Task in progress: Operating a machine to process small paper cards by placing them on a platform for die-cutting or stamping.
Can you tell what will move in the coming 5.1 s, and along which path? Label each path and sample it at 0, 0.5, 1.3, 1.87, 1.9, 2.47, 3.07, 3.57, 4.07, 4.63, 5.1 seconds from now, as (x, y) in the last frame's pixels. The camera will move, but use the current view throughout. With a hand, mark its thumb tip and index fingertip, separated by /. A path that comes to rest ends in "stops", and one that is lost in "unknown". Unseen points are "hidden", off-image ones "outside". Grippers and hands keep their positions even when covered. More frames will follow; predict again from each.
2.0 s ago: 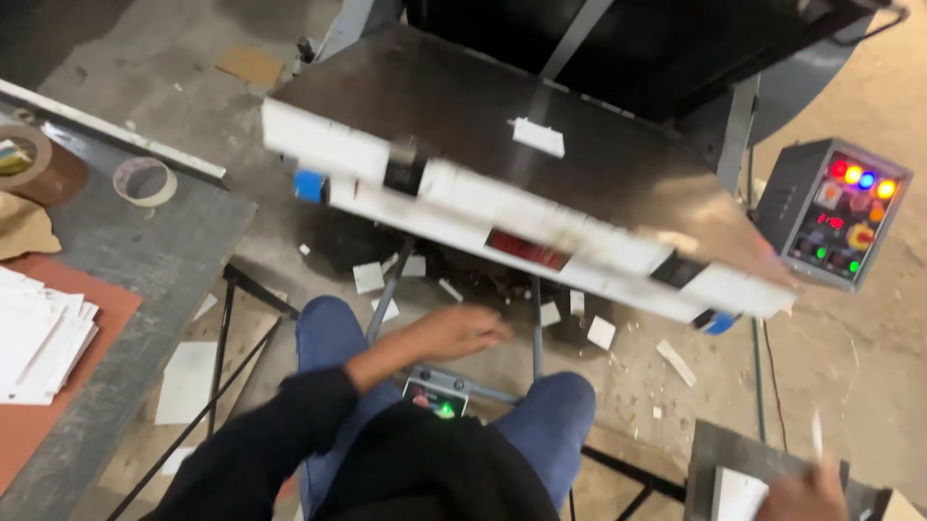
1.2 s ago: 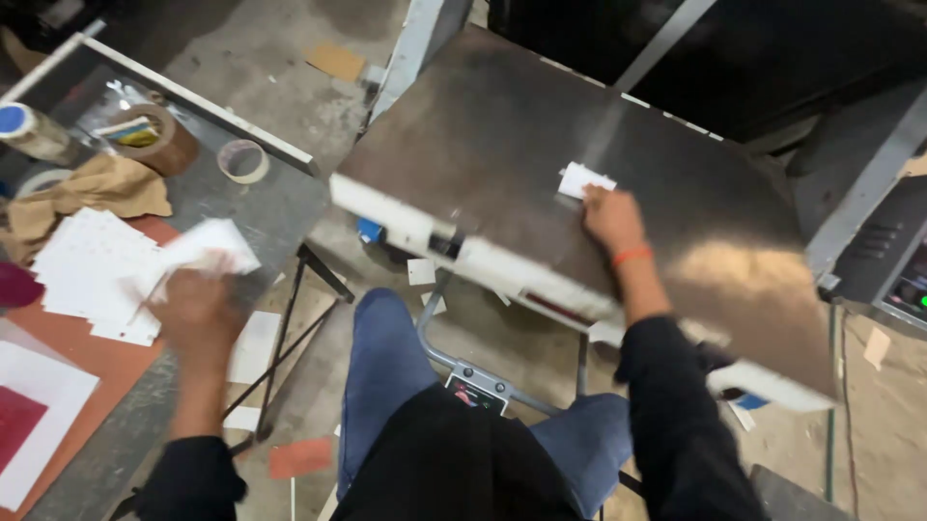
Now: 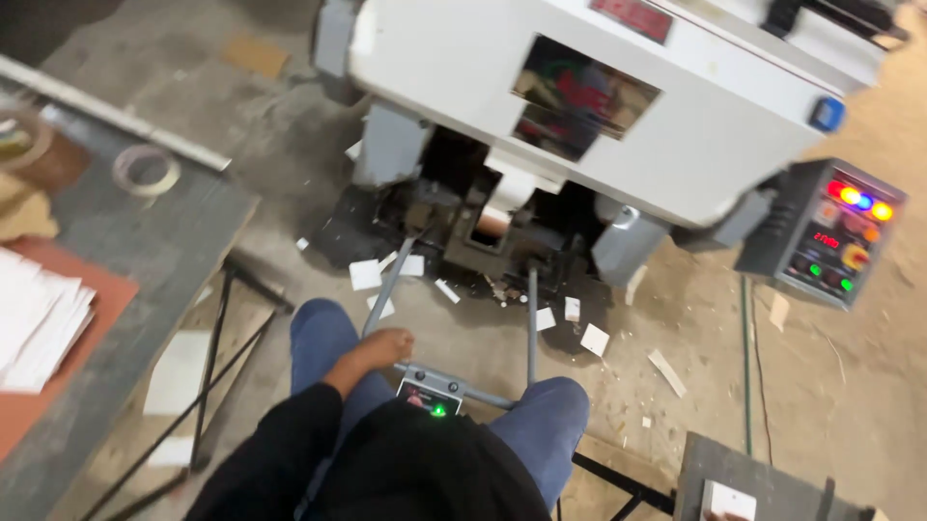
white paper card: hidden (546, 134) (131, 273) (45, 293) (56, 304) (56, 304) (56, 304) (56, 304) hidden hidden hidden
white paper card: (760, 488) (802, 463) (528, 181) hidden hidden hidden (558, 140) (425, 312) (38, 298) hidden hidden
white paper card: hidden (734, 504) (734, 504) (734, 504) (734, 504) (737, 503) (777, 351) (507, 239) (565, 109) hidden hidden
left hand: (412, 352)/(409, 346) (485, 368)/(491, 361) (141, 305)/(140, 297) (99, 320)/(78, 310) (117, 311)/(99, 302) (416, 361)/(414, 349) (533, 290)/(533, 286) (413, 347)/(429, 324) (49, 335)/(35, 315) (381, 330)/(381, 316) (410, 343)/(410, 331)

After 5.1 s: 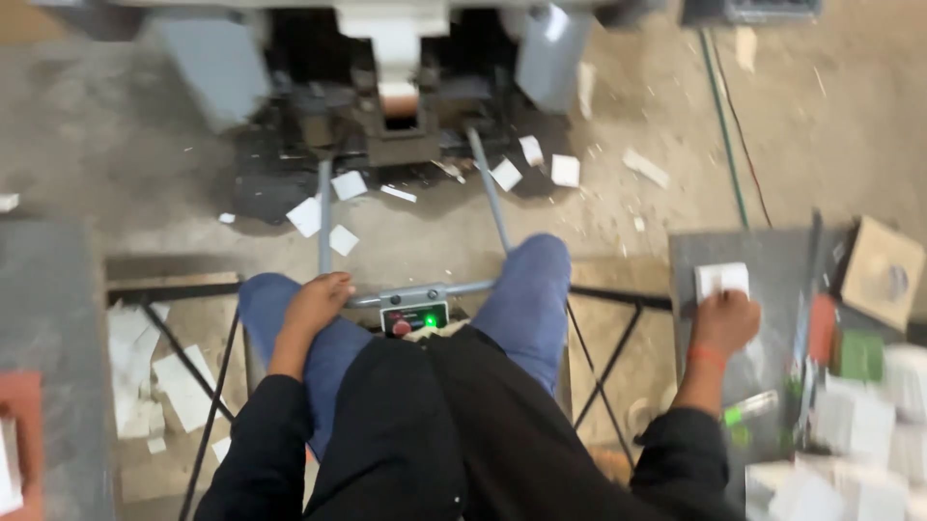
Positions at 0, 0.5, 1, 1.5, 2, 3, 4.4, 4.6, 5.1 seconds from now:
white paper card: hidden outside (350, 255) outside outside outside hidden hidden hidden
white paper card: (721, 282) (749, 165) (391, 134) outside hidden hidden outside outside outside
white paper card: hidden hidden hidden hidden hidden (739, 339) (739, 339) (739, 339) (739, 301)
left hand: (351, 289)/(347, 276) (424, 212)/(434, 199) (379, 303)/(376, 261) outside (93, 394)/(50, 381) (382, 303)/(382, 287) outside (133, 370)/(112, 352) (389, 299)/(385, 292)
right hand: (717, 296)/(720, 303) (746, 217)/(745, 202) (409, 165)/(394, 146) outside (722, 264)/(744, 275) (767, 280)/(762, 266) (554, 144)/(552, 130) (702, 254)/(716, 258) (713, 268)/(721, 275)

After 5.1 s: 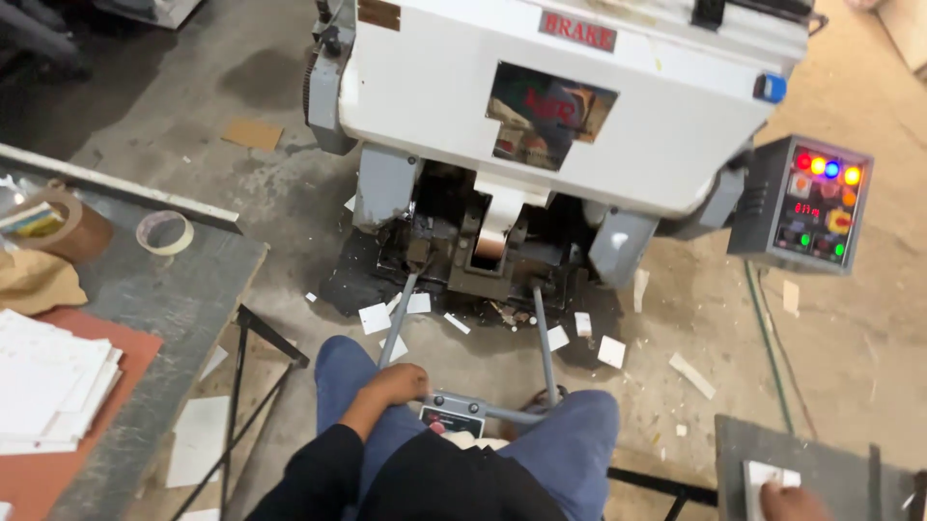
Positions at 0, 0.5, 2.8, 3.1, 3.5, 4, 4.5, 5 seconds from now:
white paper card: (772, 482) hidden hidden (519, 138) (471, 286) (50, 369) (66, 365) (66, 365)
white paper card: hidden (771, 463) hidden hidden (493, 257) (506, 160) hidden hidden
left hand: (428, 393)/(425, 387) (465, 360)/(460, 359) (426, 364)/(428, 347) (496, 344)/(502, 337) (481, 357)/(484, 303) (60, 409)/(62, 390) (213, 352)/(207, 333) (432, 396)/(430, 392)
right hand: (751, 474)/(762, 488) (809, 425)/(806, 408) unknown

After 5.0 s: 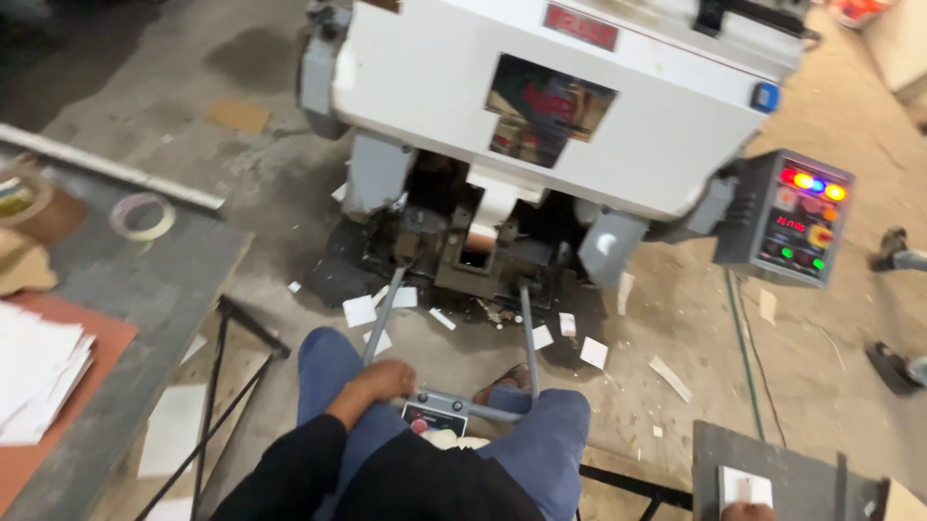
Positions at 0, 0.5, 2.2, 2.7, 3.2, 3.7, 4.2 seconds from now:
white paper card: (746, 488) hidden hidden hidden (507, 150) (420, 313) outside
white paper card: hidden (740, 491) (740, 491) (653, 410) (566, 329) (480, 248) (515, 117)
left hand: (411, 397)/(409, 392) (439, 370)/(439, 363) (302, 334)/(300, 322) (404, 373)/(401, 365) (476, 313)/(472, 313) (409, 360)/(421, 330) (10, 387)/(0, 373)
right hand: (727, 491)/(733, 492) (780, 490)/(778, 473) (710, 496)/(727, 508) unknown

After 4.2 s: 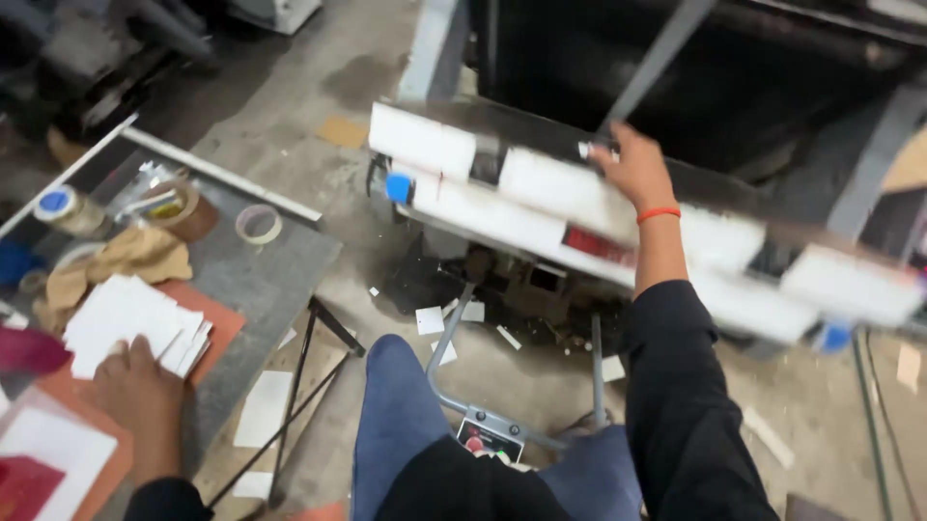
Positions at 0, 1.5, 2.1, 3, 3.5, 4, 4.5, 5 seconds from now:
white paper card: (152, 326) (184, 321) (184, 321) hidden hidden hidden hidden hidden
white paper card: (594, 151) (598, 159) (447, 325) (199, 318) (199, 318) (199, 318) (199, 318) hidden
white paper card: hidden hidden (553, 262) hidden hidden (617, 132) (534, 307) (187, 323)
white paper card: hidden outside outside outside outside outside (558, 279) (586, 176)
left hand: (156, 362)/(150, 350) (539, 363)/(558, 336) (442, 366)/(457, 345) (317, 338)/(314, 329) (483, 396)/(482, 386) (513, 365)/(517, 361) (531, 375)/(539, 322) (169, 344)/(161, 333)
right hand: (590, 162)/(614, 137) outside (565, 291)/(552, 270) (806, 519)/outside outside outside (568, 307)/(560, 284) (576, 192)/(596, 183)

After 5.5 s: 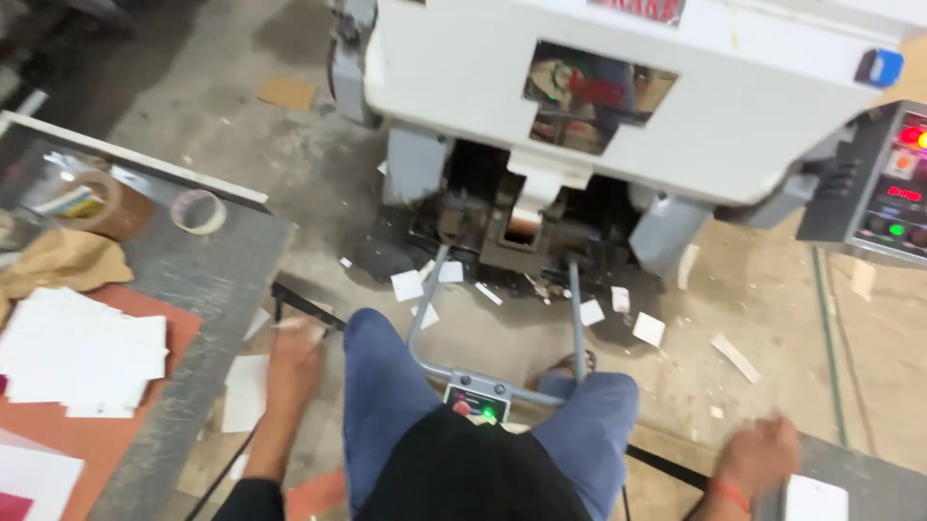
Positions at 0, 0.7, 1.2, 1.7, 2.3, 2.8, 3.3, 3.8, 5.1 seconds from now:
white paper card: hidden hidden (560, 156) (432, 315) (130, 343) (134, 341) (140, 339) (146, 336) hidden
white paper card: (817, 501) (821, 415) (825, 343) (530, 230) hidden hidden hidden (553, 171) (553, 171)
white paper card: hidden hidden (822, 499) (822, 499) (822, 499) (822, 499) (830, 498) (775, 294) hidden
left hand: (313, 344)/(315, 330) (461, 348)/(460, 342) (566, 282)/(573, 277) (428, 351)/(441, 327) (122, 378)/(111, 362) (433, 362)/(438, 345) (461, 357)/(463, 347) (565, 261)/(567, 253) (410, 361)/(412, 343)

